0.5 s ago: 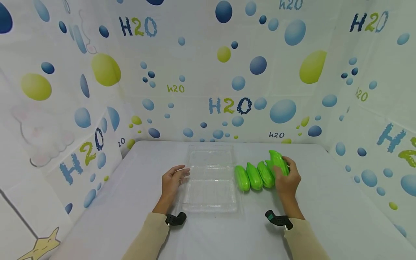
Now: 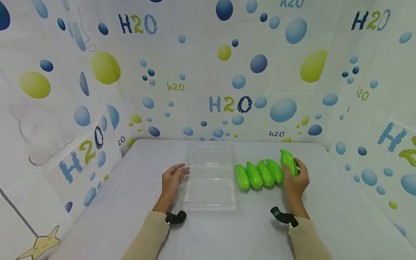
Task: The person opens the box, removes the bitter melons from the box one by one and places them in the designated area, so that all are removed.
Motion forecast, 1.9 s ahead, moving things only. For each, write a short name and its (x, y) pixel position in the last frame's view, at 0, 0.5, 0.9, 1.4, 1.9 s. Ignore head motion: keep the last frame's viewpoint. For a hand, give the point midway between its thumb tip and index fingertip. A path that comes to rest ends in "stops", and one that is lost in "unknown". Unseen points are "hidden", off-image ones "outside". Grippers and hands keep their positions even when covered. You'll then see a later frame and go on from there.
right hand: (286, 161) (288, 163) (286, 166) (289, 168) (290, 168)

